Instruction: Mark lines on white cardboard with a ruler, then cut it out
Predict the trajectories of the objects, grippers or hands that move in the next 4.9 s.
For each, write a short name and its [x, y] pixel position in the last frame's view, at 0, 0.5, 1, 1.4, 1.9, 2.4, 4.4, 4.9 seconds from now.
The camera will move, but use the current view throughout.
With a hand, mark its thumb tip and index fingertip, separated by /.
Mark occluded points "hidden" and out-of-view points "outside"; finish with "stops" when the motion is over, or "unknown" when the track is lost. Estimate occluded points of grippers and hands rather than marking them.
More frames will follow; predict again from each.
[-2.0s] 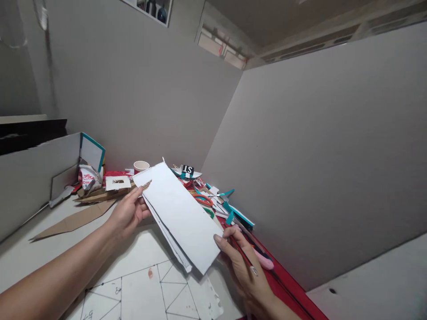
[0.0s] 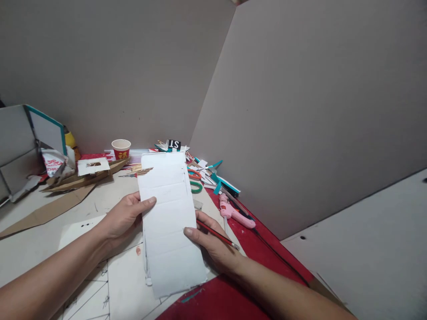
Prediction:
white cardboard with pencil lines: [167, 220] [139, 232] [151, 208] [161, 230] [169, 245] [166, 237] [17, 136] [44, 135]
plain white cardboard piece: [171, 224] [170, 225] [211, 195] [209, 211] stops
red pencil: [217, 235] [222, 236] [241, 205] [256, 215] [252, 231] [232, 212] [191, 204] [170, 201]
left hand: [161, 200]/[167, 195] [154, 190]/[162, 191] [140, 179]/[146, 178] [159, 194]/[167, 193] [167, 205]/[173, 213] [162, 202]/[168, 201] [89, 143]/[92, 147] [91, 143]/[81, 146]
right hand: [187, 229]/[182, 217] [187, 225]/[182, 223] [221, 190]/[218, 184] [228, 190]/[217, 188] [203, 213]/[195, 218] [189, 207]/[185, 213] [186, 193]/[178, 192] [181, 171]/[179, 167]

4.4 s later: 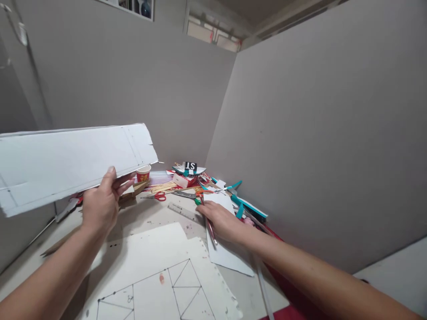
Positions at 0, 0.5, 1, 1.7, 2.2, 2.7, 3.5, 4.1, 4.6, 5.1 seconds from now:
white cardboard with pencil lines: [73, 164] [90, 163] [105, 170] [109, 168] [108, 171] [121, 172] [116, 166] [142, 181] [138, 182] [142, 185]
plain white cardboard piece: [227, 242] [227, 242] [227, 242] [206, 216] [145, 229] stops
red pencil: [210, 228] [188, 223] [188, 223] [188, 223] [188, 223] [188, 223] [188, 223] [188, 223] hidden hidden
green and orange scissors: [193, 196] [193, 196] [193, 196] [193, 196] [193, 196] [196, 196] [226, 191] [229, 176] [238, 172] [214, 179]
left hand: [119, 167]/[120, 171] [120, 167]/[113, 170] [138, 182]/[137, 190] [138, 184]/[135, 190] [140, 186]/[137, 192] [141, 183]/[143, 183] [141, 183]/[137, 190] [146, 198]/[140, 200] [136, 200]/[132, 196] unknown
right hand: [205, 216]/[196, 215] [199, 192]/[197, 188] [227, 203]/[227, 198] [208, 186]/[210, 195] [207, 203]/[207, 198] [205, 201]/[205, 195] [218, 200]/[220, 203] [227, 173]/[215, 193] [232, 162]/[227, 182] [208, 186]/[211, 187]

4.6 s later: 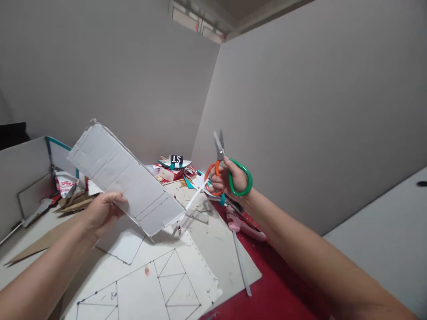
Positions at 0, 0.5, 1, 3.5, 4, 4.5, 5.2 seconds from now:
white cardboard with pencil lines: [125, 180] [130, 184] [137, 188] [78, 206] [81, 209] stops
green and orange scissors: [224, 169] [211, 179] [241, 198] [176, 250] stops
right hand: [215, 157]/[211, 175] [195, 180]/[198, 181] [193, 203]/[197, 198] [174, 269]/[165, 261] [171, 274]/[164, 257] unknown

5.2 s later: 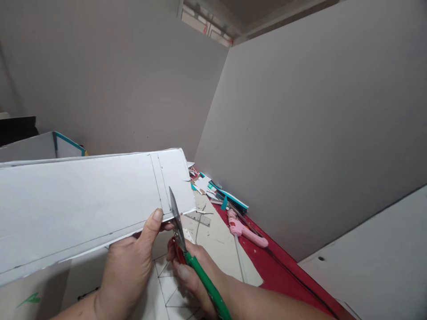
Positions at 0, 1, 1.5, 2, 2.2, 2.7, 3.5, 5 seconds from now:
white cardboard with pencil lines: [90, 204] [82, 210] [80, 212] [79, 214] [79, 213] [80, 216] [83, 218] [115, 253]
green and orange scissors: [183, 246] [182, 246] [181, 246] [181, 247] [181, 246] [180, 247] [179, 244] [195, 250]
left hand: [160, 212]/[170, 229] [161, 209]/[167, 229] [162, 210]/[168, 229] [160, 210]/[171, 225] [161, 209]/[170, 224] [165, 210]/[171, 225] [167, 215]/[170, 222] [149, 205]/[153, 201]
right hand: [172, 267]/[171, 266] [179, 266]/[175, 278] [177, 262]/[168, 281] [178, 264]/[175, 285] [177, 261]/[176, 286] [177, 260]/[173, 281] [176, 257]/[173, 275] [195, 264]/[190, 271]

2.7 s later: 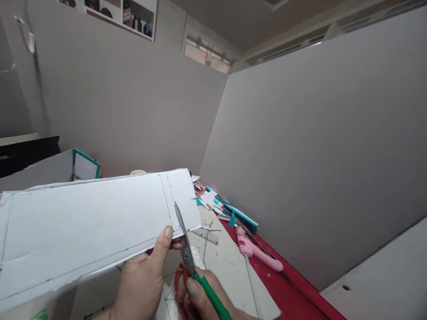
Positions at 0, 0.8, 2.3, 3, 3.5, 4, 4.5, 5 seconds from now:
white cardboard with pencil lines: [99, 229] [100, 230] [129, 268] [131, 268] [131, 268] [132, 269] [133, 274] [133, 277]
green and orange scissors: [190, 265] [190, 262] [205, 270] [204, 273] [203, 274] stops
left hand: [176, 226]/[181, 242] [178, 231]/[180, 238] [161, 220]/[164, 217] [163, 223]/[165, 217] [166, 224]/[165, 227] [164, 225]/[165, 225] [164, 223]/[164, 229] [166, 227]/[169, 231]
right hand: [188, 279]/[184, 303] [188, 275]/[184, 296] [207, 285]/[201, 294] [206, 286]/[206, 311] [201, 285]/[192, 309] [202, 290]/[193, 308] [198, 287]/[187, 302] [198, 287]/[188, 304]

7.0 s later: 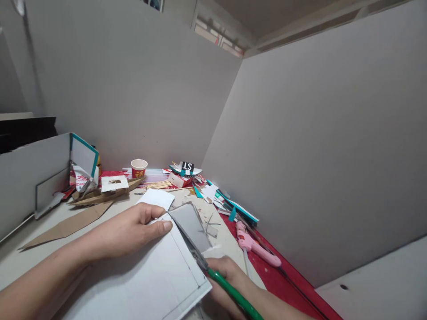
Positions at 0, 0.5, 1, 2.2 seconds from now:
white cardboard with pencil lines: [133, 280] [121, 284] [162, 204] [144, 155]
green and orange scissors: [206, 267] [210, 240] [223, 213] [240, 252]
left hand: [179, 231]/[164, 241] [173, 231]/[162, 246] [162, 190]/[158, 181] [165, 199]/[167, 178]
right hand: [194, 281]/[206, 297] [197, 258]/[203, 266] [196, 213]/[190, 210] [249, 269]/[216, 264]

